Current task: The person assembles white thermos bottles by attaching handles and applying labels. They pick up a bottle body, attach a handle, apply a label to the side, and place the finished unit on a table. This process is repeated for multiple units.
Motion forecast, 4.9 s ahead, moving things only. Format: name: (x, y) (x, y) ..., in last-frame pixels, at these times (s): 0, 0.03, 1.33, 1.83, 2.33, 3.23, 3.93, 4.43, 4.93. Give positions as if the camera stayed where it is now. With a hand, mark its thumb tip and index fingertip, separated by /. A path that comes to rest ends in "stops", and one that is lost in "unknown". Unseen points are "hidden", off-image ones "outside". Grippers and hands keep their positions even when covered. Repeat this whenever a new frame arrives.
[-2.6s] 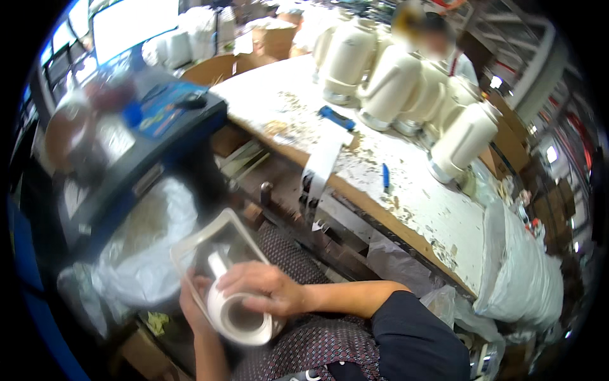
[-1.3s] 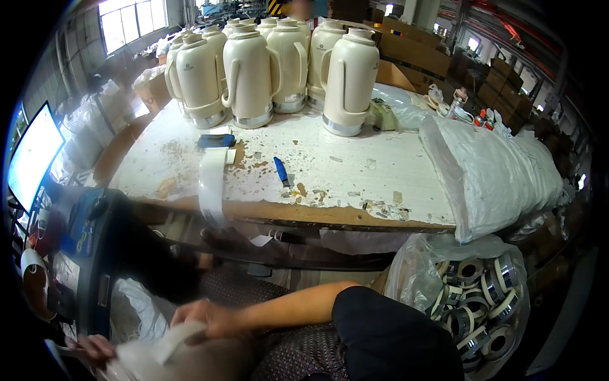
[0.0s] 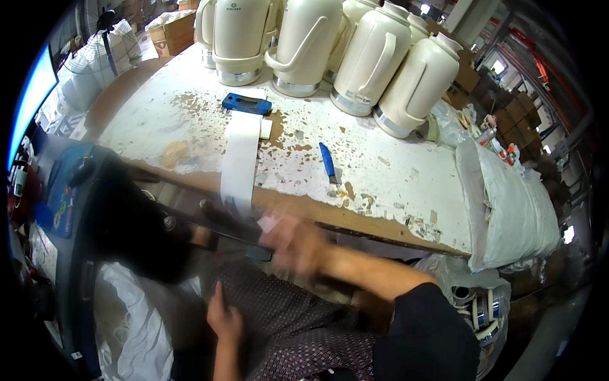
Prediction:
white label backing strip: (239, 171) (239, 171) (242, 171) (238, 159) (229, 153) (229, 149) (232, 150) (237, 150) (233, 160)
left hand: (231, 307)/(219, 282) (231, 307)/(219, 283) (252, 318)/(245, 307) (247, 317)/(240, 308) (219, 314)/(219, 308) (268, 290)/(266, 281) (272, 289)/(271, 280) (278, 289)/(277, 279) (277, 291)/(277, 280)
right hand: (274, 259)/(264, 231) (268, 287)/(252, 264) (237, 185)/(244, 176) (232, 190)/(229, 188) (210, 204)/(216, 202) (200, 201)/(197, 198) (205, 200)/(211, 192) (215, 211)/(216, 207) (224, 274)/(224, 268)

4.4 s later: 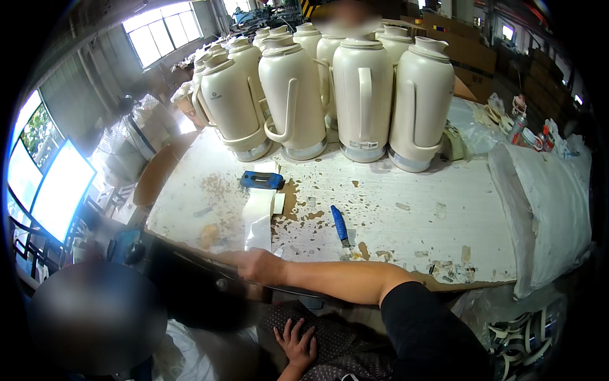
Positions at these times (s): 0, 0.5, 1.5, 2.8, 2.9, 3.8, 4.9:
left hand: (314, 338)/(314, 330) (313, 341)/(313, 331) (303, 341)/(298, 335) (302, 344)/(296, 345) (302, 344)/(296, 345) (303, 342)/(298, 337) (308, 336)/(307, 330)
right hand: (248, 280)/(248, 277) (258, 330)/(257, 325) (252, 309)/(248, 305) (246, 315)/(245, 310) (246, 314)/(245, 309) (251, 306)/(248, 299) (251, 314)/(249, 308)

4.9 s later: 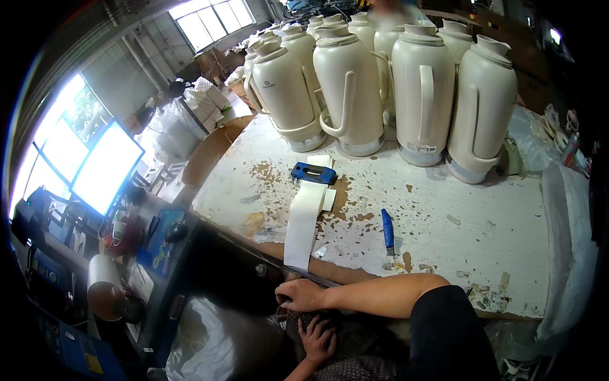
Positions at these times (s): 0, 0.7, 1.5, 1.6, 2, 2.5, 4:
right hand: (284, 306)/(283, 300) (284, 307)/(286, 298) (286, 308)/(286, 301) (286, 308)/(287, 301) (285, 310)/(287, 302) (282, 304)/(279, 298) (280, 295)/(276, 279)

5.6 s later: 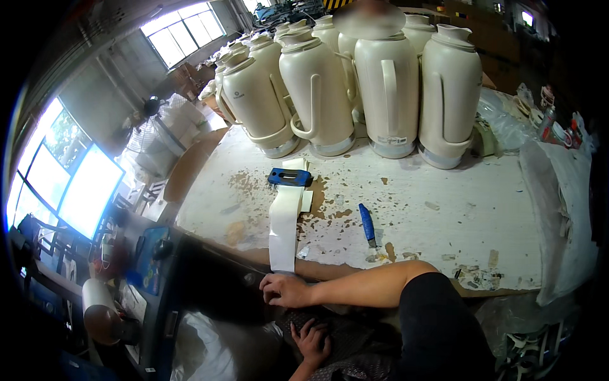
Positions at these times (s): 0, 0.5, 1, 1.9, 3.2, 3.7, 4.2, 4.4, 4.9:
white thermos shell: hidden hidden hidden hidden outside (253, 373) stops
left hand: (327, 336)/(326, 332) (329, 335)/(326, 333) (325, 352)/(322, 346) outside outside outside outside outside outside
right hand: (270, 304)/(267, 299) (271, 304)/(270, 300) (282, 293)/(281, 289) (283, 341)/(268, 324) (245, 375)/(219, 373) (296, 362)/(289, 363) outside outside outside

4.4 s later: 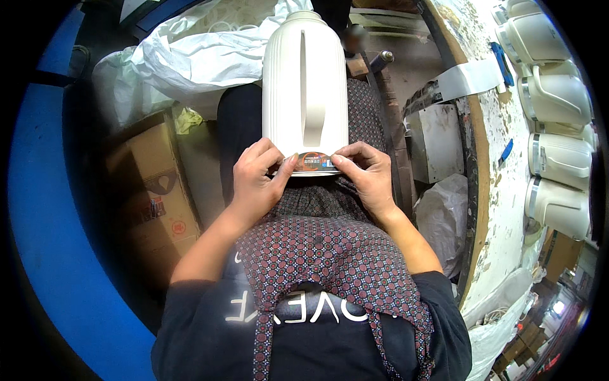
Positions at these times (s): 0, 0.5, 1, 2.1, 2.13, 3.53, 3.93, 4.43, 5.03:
white thermos shell: (304, 95) (303, 96) (305, 92) (301, 83) (300, 85) (299, 86) (305, 88) (300, 85) (309, 81)
shiny sticker label: (313, 163) (313, 164) (296, 157) (281, 150) (281, 151) (287, 150) (292, 153) (297, 149) (324, 172)
left hand: (290, 158)/(279, 167) (290, 161)/(278, 168) (271, 152)/(257, 131) (263, 139)/(253, 108) (265, 140)/(255, 109) (286, 147)/(258, 109) unknown
right hand: (334, 158)/(335, 157) (332, 161)/(334, 160) (311, 158)/(324, 148) (298, 137)/(325, 100) (304, 136)/(327, 100) (298, 150)/(328, 103) (304, 150)/(330, 101) (316, 131)/(328, 100) (275, 128)/(295, 98)

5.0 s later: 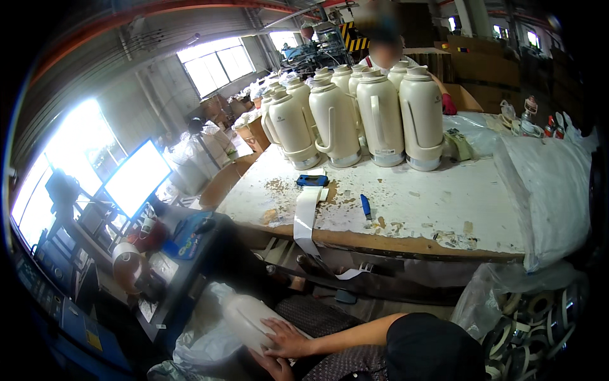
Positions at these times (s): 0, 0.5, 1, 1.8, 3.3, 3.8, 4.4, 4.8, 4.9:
white thermos shell: (262, 324) (261, 347) (259, 334) (272, 358) (282, 340) (286, 337) (274, 343) (255, 342) (256, 344)
shiny sticker label: (307, 351) (321, 347) hidden hidden hidden hidden hidden hidden hidden
white thermos spout collar: hidden hidden (216, 306) (234, 343) (276, 343) (284, 338) (264, 338) (260, 321) (262, 326)
translucent sealing ring: hidden hidden hidden hidden hidden (218, 317) (322, 326) (268, 311) (274, 319)
left hand: (279, 353)/(257, 345) (230, 353)/(217, 336) (228, 318)/(206, 287) (250, 360)/(230, 316) (288, 345)/(279, 349) (293, 345)/(283, 346) (276, 344)/(265, 341) (286, 324)/(226, 303) (286, 327)/(227, 308)
right hand: (266, 354)/(264, 336) (289, 338)/(274, 330) (228, 326)/(214, 302) (246, 360)/(247, 351) (217, 289)/(210, 287) (217, 321)/(219, 315) (328, 338)/(329, 327) (279, 312)/(258, 312) (287, 316)/(271, 323)

